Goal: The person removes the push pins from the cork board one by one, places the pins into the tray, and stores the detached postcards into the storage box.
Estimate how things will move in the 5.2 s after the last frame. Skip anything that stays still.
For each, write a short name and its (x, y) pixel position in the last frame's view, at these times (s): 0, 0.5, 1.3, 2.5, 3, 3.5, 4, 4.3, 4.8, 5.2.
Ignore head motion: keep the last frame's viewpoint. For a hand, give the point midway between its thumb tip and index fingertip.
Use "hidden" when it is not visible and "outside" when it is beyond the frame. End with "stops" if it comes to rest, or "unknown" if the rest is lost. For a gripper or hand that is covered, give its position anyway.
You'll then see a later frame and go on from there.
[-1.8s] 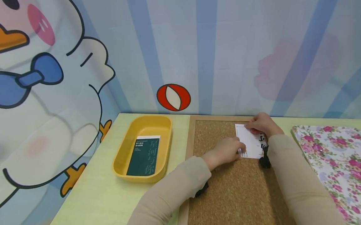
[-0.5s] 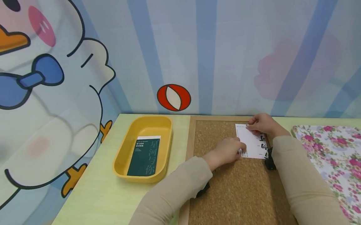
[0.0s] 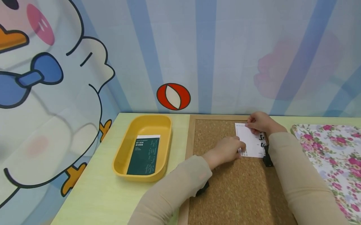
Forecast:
small push pin: (246, 124) (246, 125) (246, 124) (247, 123) (250, 119) (251, 118) (258, 116) (264, 115) (276, 116) (284, 117)
right hand: (241, 125) (241, 125) (240, 124) (241, 122) (243, 118) (245, 118) (251, 117) (257, 116) (268, 117) (274, 118)

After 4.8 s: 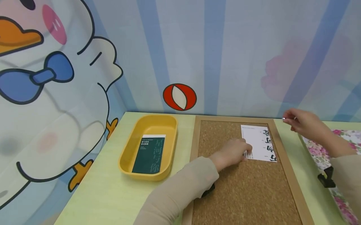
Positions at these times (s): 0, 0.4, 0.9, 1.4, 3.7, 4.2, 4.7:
small push pin: (283, 119) (291, 120) (304, 121) (316, 124) hidden hidden hidden
right hand: (275, 120) (282, 121) (293, 121) (305, 124) unknown

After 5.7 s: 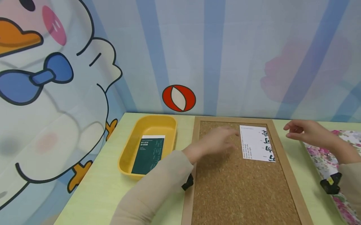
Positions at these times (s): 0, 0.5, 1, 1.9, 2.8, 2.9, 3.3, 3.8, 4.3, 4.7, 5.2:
left hand: (233, 138) (218, 133) (195, 128) (157, 128) (133, 136) (132, 136) stops
right hand: (276, 131) (270, 129) (264, 129) (256, 133) (256, 133) (256, 134) (255, 134) (253, 135) (252, 135) (255, 137) (257, 134)

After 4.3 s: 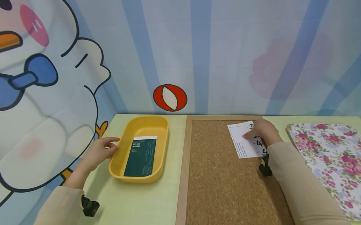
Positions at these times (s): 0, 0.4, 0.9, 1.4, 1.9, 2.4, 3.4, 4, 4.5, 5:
white postcard with calligraphy: (246, 139) (247, 140) (248, 139) (249, 138) (247, 135) (243, 131) (231, 129) (224, 130) (219, 129) (212, 130)
right hand: (243, 132) (246, 134) (248, 131) (249, 129) (247, 127) (244, 126) (232, 123) (226, 123) (222, 122) (216, 122)

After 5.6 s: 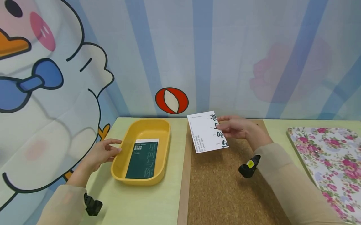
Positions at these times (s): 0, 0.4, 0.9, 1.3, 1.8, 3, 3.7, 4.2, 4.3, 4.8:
white postcard with calligraphy: (207, 132) (201, 133) (194, 135) (188, 137) (181, 139) (159, 145) (148, 147) (145, 148) (144, 149) (140, 154)
right hand: (211, 124) (206, 125) (199, 126) (193, 128) (187, 129) (169, 133) (161, 134) (157, 135) (156, 136) (150, 141)

